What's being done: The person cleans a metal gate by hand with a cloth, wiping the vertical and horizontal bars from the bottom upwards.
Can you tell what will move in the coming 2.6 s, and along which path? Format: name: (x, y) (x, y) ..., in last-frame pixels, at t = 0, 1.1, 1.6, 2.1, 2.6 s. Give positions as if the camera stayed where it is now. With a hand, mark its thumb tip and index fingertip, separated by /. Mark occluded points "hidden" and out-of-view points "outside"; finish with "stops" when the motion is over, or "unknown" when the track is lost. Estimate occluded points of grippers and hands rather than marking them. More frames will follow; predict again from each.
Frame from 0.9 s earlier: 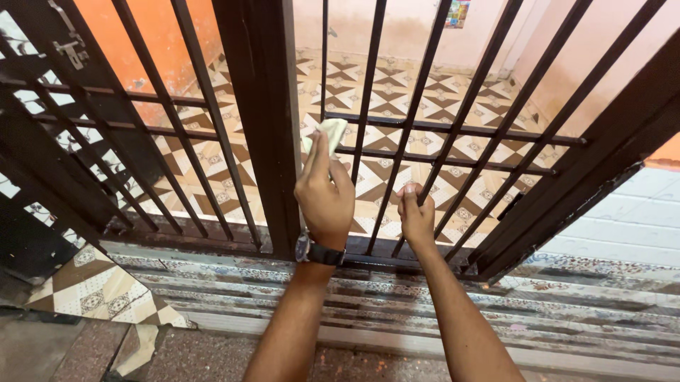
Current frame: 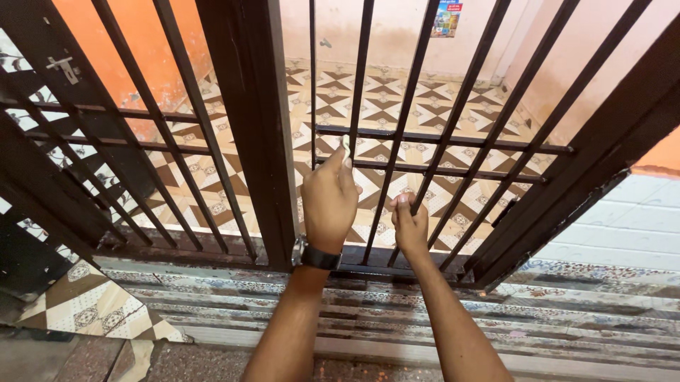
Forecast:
pale yellow cloth: (345, 151) (344, 149) (341, 118) (355, 128) (355, 139)
left hand: (346, 160)/(347, 148) (342, 164)/(342, 145) (347, 142)/(345, 112) (353, 146)/(360, 127) (351, 148)/(353, 134)

